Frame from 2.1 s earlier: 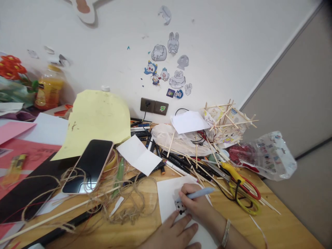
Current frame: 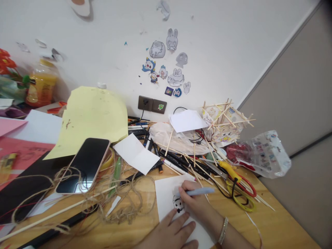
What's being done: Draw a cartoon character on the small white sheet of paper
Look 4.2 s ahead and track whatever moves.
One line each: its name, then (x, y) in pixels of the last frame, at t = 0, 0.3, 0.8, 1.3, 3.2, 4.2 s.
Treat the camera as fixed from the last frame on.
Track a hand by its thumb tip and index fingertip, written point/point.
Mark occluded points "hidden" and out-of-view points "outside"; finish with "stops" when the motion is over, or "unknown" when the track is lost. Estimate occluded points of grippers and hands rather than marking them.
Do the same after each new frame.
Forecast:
left hand: (191, 248)/(197, 241) (193, 248)/(198, 241) outside/(197, 242) outside/(197, 242) (194, 233)/(190, 220) (192, 243)/(194, 234)
right hand: (178, 186)/(187, 199) (179, 185)/(187, 197) (181, 184)/(189, 195) (182, 184)/(191, 195) (182, 181)/(187, 191) (180, 184)/(186, 193)

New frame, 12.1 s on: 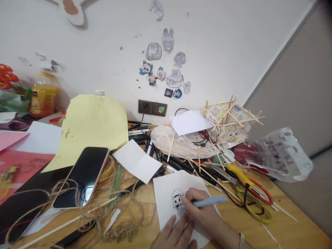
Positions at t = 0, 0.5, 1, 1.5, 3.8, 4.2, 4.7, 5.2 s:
left hand: (193, 241)/(195, 227) (193, 245)/(195, 236) (194, 246)/(195, 240) (192, 246)/(195, 239) unknown
right hand: (182, 196)/(191, 210) (181, 200)/(188, 212) (180, 201)/(187, 212) (180, 199)/(188, 212) (185, 195)/(195, 206) (185, 196)/(195, 207) (186, 194)/(196, 205) (187, 194)/(196, 205)

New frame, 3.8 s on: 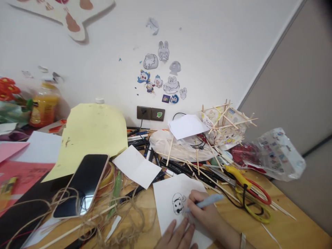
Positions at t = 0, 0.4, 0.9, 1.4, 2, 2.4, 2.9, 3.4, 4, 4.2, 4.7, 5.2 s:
light blue pen: (204, 203) (205, 203) (205, 203) (204, 201) (206, 199) (207, 199) (207, 199) (206, 201) (203, 210) (204, 208) (206, 208) (209, 206)
right hand: (186, 199)/(195, 210) (185, 200)/(195, 211) (186, 198)/(196, 209) (187, 198)/(197, 208) (189, 193)/(196, 204) (190, 193)/(197, 204) (191, 195)/(198, 204) (190, 196)/(198, 206) (182, 206)/(190, 217) (183, 205)/(192, 217) (186, 203)/(195, 216) (189, 201)/(198, 213)

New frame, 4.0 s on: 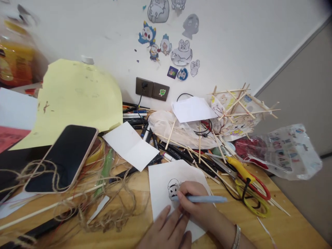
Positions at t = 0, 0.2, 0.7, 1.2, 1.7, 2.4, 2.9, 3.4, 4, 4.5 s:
light blue pen: (200, 199) (202, 198) (204, 198) (207, 196) (208, 195) (210, 193) (210, 192) (210, 186) (211, 186) (208, 188)
right hand: (177, 192)/(185, 204) (179, 192)/(187, 204) (182, 190)/(190, 204) (185, 188)/(194, 201) (186, 188)/(196, 201) (189, 186)/(197, 198) (190, 184)/(198, 195) (190, 183)/(197, 195) (188, 181)/(196, 195) (188, 180)/(195, 192)

